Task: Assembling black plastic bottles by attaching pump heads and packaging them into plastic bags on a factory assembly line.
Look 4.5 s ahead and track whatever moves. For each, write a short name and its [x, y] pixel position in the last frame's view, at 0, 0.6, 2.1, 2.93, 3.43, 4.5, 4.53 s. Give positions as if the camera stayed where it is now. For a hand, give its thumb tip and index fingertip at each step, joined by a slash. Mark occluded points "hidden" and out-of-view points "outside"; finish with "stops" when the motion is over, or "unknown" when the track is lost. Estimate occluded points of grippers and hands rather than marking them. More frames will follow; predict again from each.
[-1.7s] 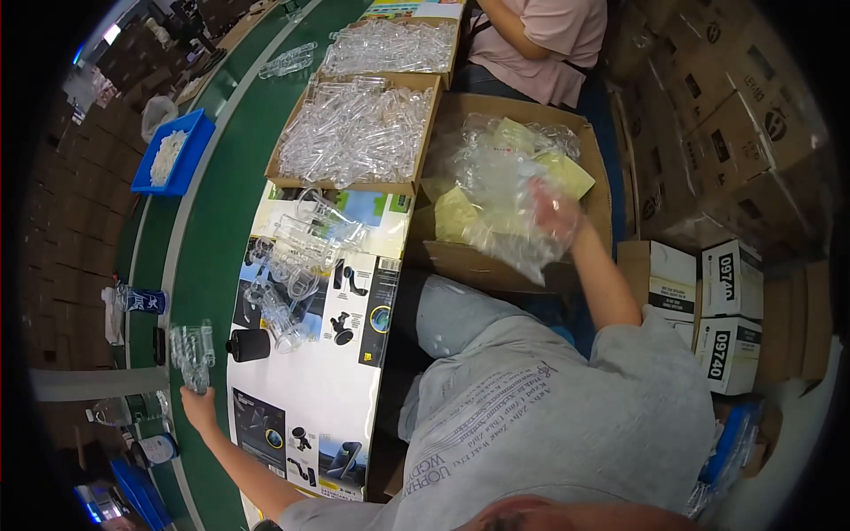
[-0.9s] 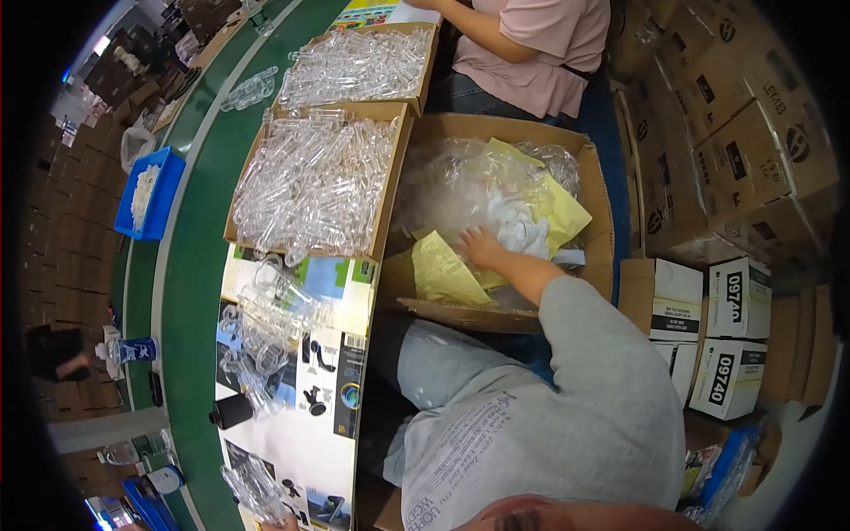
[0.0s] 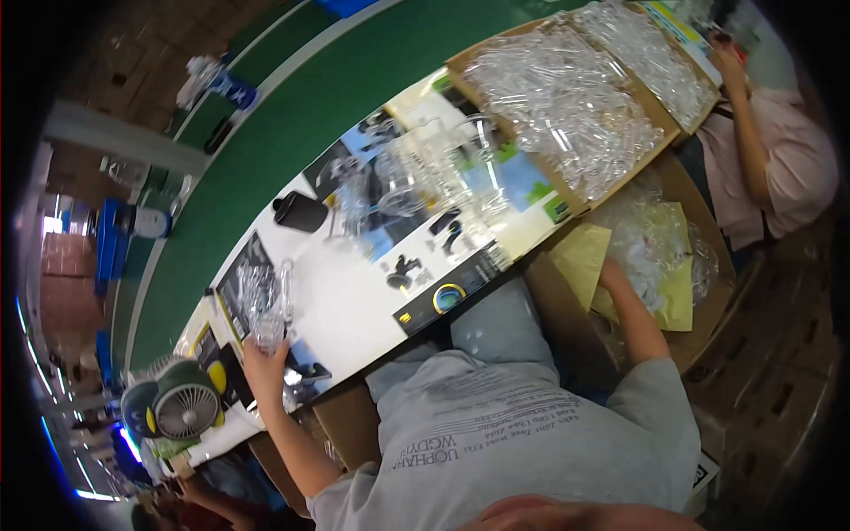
clear plastic bag: [635, 232] [635, 232] [663, 253] [463, 366] [488, 338] [615, 352] [611, 357]
left hand: [284, 343]/[256, 336] [287, 340]/[250, 329] [329, 339]/[335, 321] [468, 355]/[470, 341] [551, 397]/[548, 391] [324, 203]/[306, 198] [323, 203]/[306, 200]
right hand: [587, 269]/[591, 261] [621, 268]/[621, 260] [687, 252]/[685, 249] [515, 398]/[503, 404] [545, 281]/[521, 246] [695, 311]/[662, 265] [697, 316]/[663, 266]

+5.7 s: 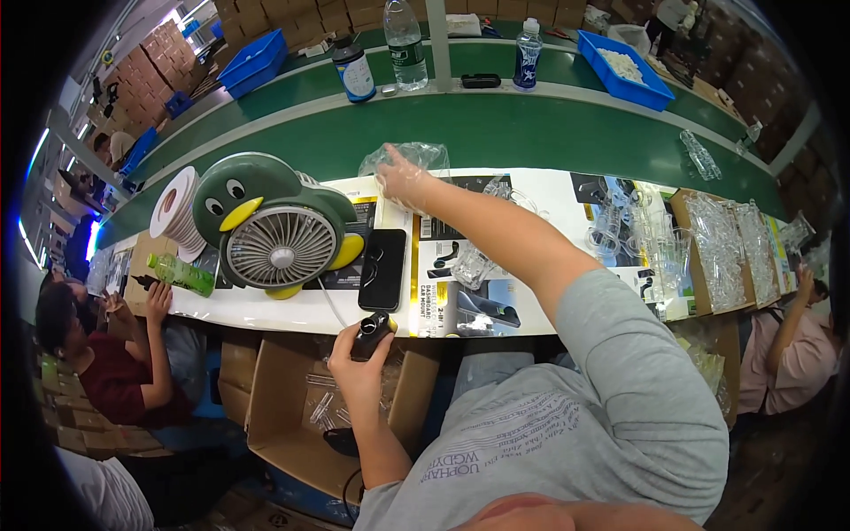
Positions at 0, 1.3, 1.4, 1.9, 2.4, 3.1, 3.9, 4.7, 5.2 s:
black plastic bottle: [371, 337] [577, 275] [578, 275] [579, 276] [576, 266] [590, 297] [575, 259] stops
white cap: hidden [645, 252] [645, 251] [638, 251] [623, 245] [634, 254] [614, 245] [619, 226] [619, 225]
black nozzle head: hidden [629, 262] [630, 262] [624, 261] [607, 254] [625, 274] [607, 252] [607, 238] [606, 241]
clear plastic bag: [406, 170] [681, 253] [681, 253] [675, 252] [663, 266] [664, 269] [650, 264] [647, 256] [648, 253]
left hand: [386, 337]/[366, 326] [590, 285]/[588, 261] [591, 285]/[588, 261] [591, 285]/[588, 261] [584, 276]/[582, 253] [600, 308]/[589, 292] [586, 268]/[585, 244] [581, 273]/[573, 246] [581, 277]/[577, 251]
right hand: [396, 195]/[393, 193] [649, 266]/[650, 247] [649, 265]/[649, 246] [642, 265]/[642, 245] [626, 262]/[629, 235] [630, 288]/[625, 235] [607, 264]/[625, 230] [608, 248]/[622, 216] [608, 251]/[623, 216]

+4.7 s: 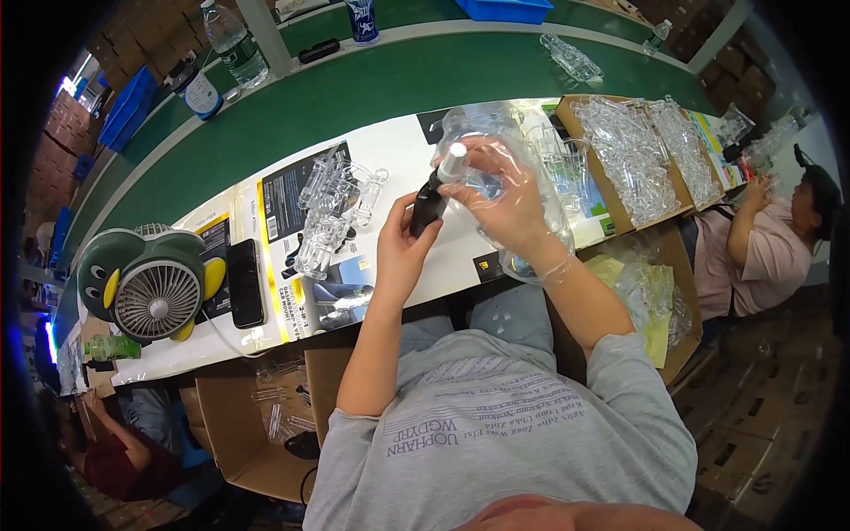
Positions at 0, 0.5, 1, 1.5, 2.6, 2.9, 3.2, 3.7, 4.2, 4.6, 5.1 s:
black plastic bottle: [425, 211] [429, 216] [441, 246] [445, 248] [454, 253] [455, 255] [453, 254] [458, 256] [461, 246] [480, 258] [474, 248]
white cap: [453, 162] [457, 161] [467, 219] [464, 227] [473, 234] [474, 239] [470, 239] [476, 235] [484, 229] [494, 230] [493, 237]
black nozzle head: [440, 182] [444, 185] [452, 231] [452, 238] [461, 243] [461, 247] [457, 247] [463, 244] [473, 237] [484, 241] [482, 243]
clear plastic bag: [502, 189] [507, 183] [509, 222] [503, 226] [511, 234] [511, 236] [512, 243] [514, 241] [521, 238] [528, 223] [534, 243]
left hand: [441, 226]/[426, 197] [441, 230]/[430, 201] [447, 261]/[434, 230] [439, 271]/[448, 215] [455, 278]/[447, 210] [459, 282]/[465, 229] [480, 259]/[450, 226] [477, 266]/[457, 216] [484, 266]/[468, 220] [482, 280]/[477, 221] [501, 269]/[477, 233]
right hand: [445, 193]/[453, 150] [448, 196]/[460, 148] [464, 237]/[466, 207] [472, 240]/[460, 213] [473, 249]/[471, 222] [471, 253]/[469, 225] [471, 254]/[470, 225] [473, 252]/[476, 220] [482, 247]/[483, 220] [496, 246]/[487, 213] [493, 253]/[490, 219]

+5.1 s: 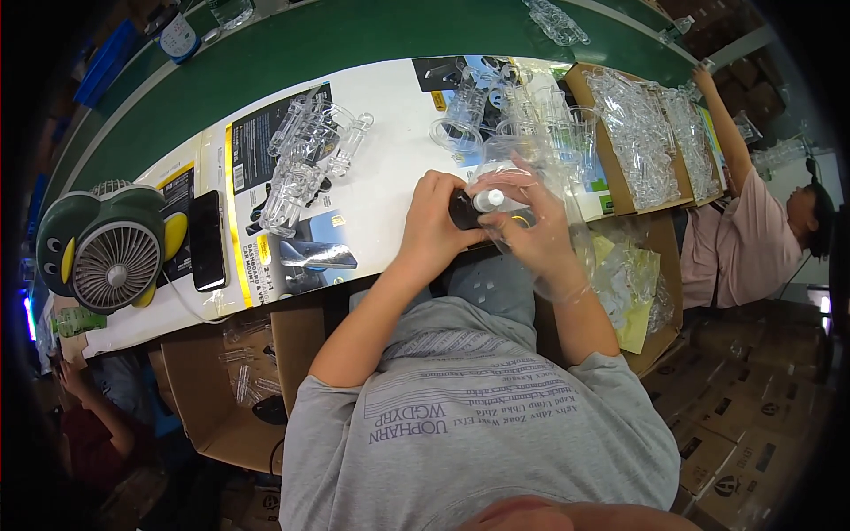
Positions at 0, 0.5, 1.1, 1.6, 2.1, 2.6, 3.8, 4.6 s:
black plastic bottle: [464, 210] [461, 217] [460, 243] [456, 241] [450, 231] [451, 224] [455, 271] [462, 256]
white cap: [489, 200] [498, 190] [521, 194] [516, 189] [518, 190] [517, 186] [537, 221] [544, 223]
black nozzle head: [475, 206] [481, 205] [490, 217] [483, 213] [483, 210] [481, 205] [497, 241] hidden
clear plastic bag: [534, 212] [538, 208] [539, 195] [532, 198] [525, 201] [524, 201] [532, 241] [525, 238]
left hand: [491, 236]/[468, 193] [478, 237]/[467, 190] [443, 232]/[482, 215] [439, 253]/[472, 217] [449, 261]/[458, 204] [460, 257]/[451, 196] [454, 271]/[498, 260] [477, 283]/[486, 227]
right hand: [486, 219]/[488, 180] [488, 215]/[487, 185] [504, 231]/[497, 191] [496, 225]/[488, 184] [498, 225]/[489, 188] [496, 215]/[490, 178] [474, 256]/[498, 227] [479, 224]/[496, 222]

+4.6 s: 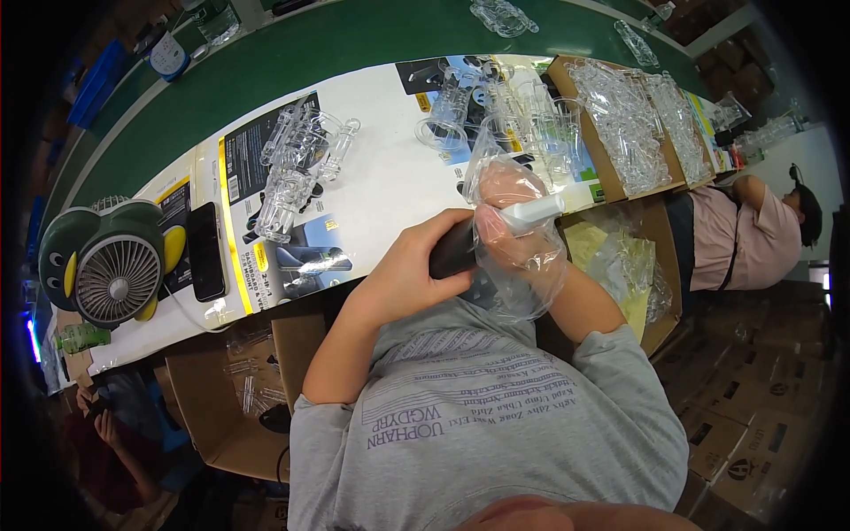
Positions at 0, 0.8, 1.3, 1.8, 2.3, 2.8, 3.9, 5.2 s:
black plastic bottle: [453, 251] [456, 236] [431, 229] [426, 228] [425, 212] [428, 206] [423, 197] [417, 206]
white cap: [531, 212] [519, 198] [481, 171] [462, 162] [476, 160] [477, 147] [464, 139] [452, 143]
black nozzle head: hidden hidden [455, 197] [445, 193] [447, 180] [451, 167] [443, 162] [434, 170]
clear plastic bag: [514, 228] [517, 226] [526, 213] [511, 195] [504, 191] [492, 192] [516, 186] [638, 189]
left hand: [469, 276]/[476, 221] [461, 256]/[456, 199] [451, 243]/[433, 197] [452, 249]/[448, 213] [433, 236]/[409, 182] [440, 228]/[411, 174] [424, 223]/[399, 169] [448, 221]/[408, 171]
right hand: [467, 218]/[484, 215] [462, 208]/[476, 198] [481, 203]/[456, 162] [476, 216]/[459, 156] [454, 202]/[470, 137] [443, 180]/[476, 127] [451, 178]/[502, 148] [625, 162]/[644, 142]

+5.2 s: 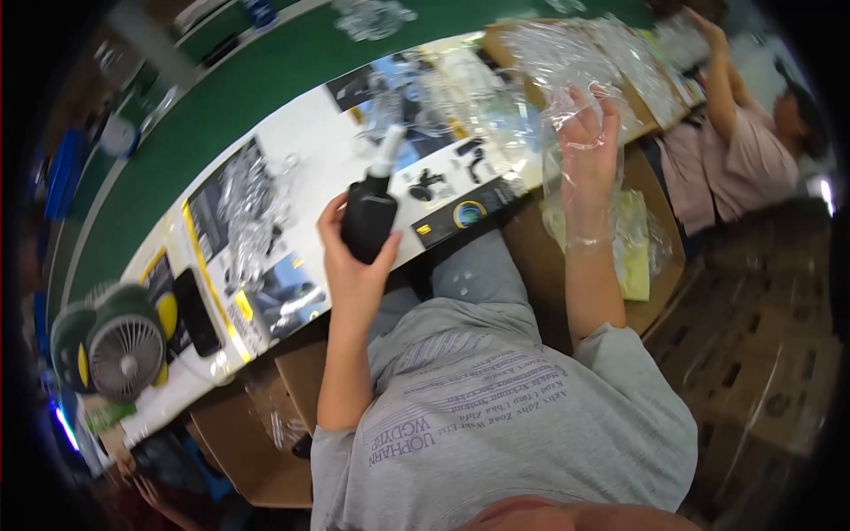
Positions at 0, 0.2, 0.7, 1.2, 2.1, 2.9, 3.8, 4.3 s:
black plastic bottle: [368, 223] [351, 214] [360, 209] [383, 207] [397, 246] [404, 246] [369, 250] [354, 242]
white cap: [386, 150] [355, 147] [363, 142] [408, 149] [437, 209] [451, 198] [425, 161] [426, 145]
black nozzle head: [376, 183] [353, 176] [360, 172] [395, 178] [418, 223] [433, 215] [399, 211] [378, 204]
clear plastic bag: [582, 153] [683, 204] [609, 230] [618, 212] [618, 212] hidden hidden hidden
left hand: [403, 230]/[351, 191] [381, 225]/[336, 190] [385, 219]/[344, 183] [410, 221]/[370, 179] [411, 271]/[391, 219] [417, 271]/[396, 212] [389, 271]/[359, 219] [377, 255]/[342, 209]
right hand: [573, 121]/[593, 92] [666, 174]/[690, 168] [576, 250]/[576, 236] [626, 232]/[626, 239] [426, 178]/[455, 191] [444, 168]/[469, 172] [429, 143]/[423, 146] [437, 131]/[424, 127]

